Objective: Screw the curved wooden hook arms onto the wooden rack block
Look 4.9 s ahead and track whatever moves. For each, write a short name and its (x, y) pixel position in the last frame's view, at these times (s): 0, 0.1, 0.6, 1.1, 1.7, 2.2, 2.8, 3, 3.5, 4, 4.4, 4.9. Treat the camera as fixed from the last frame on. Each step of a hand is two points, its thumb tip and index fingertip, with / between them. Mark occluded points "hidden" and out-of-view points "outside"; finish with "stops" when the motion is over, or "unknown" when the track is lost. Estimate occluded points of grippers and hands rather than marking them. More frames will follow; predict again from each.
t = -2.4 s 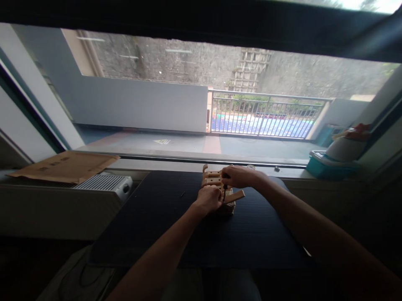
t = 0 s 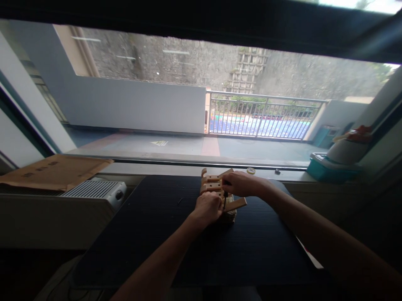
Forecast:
right hand: (224, 188)/(226, 190) (225, 189)/(226, 191) (227, 189)/(230, 193) (224, 188)/(227, 191) (225, 186)/(228, 190) (228, 189)/(231, 192) (229, 191)/(230, 193) (229, 194)/(228, 194) (223, 188)/(225, 189) (226, 191)/(227, 193) (228, 193)/(228, 194) (228, 193)/(226, 193)

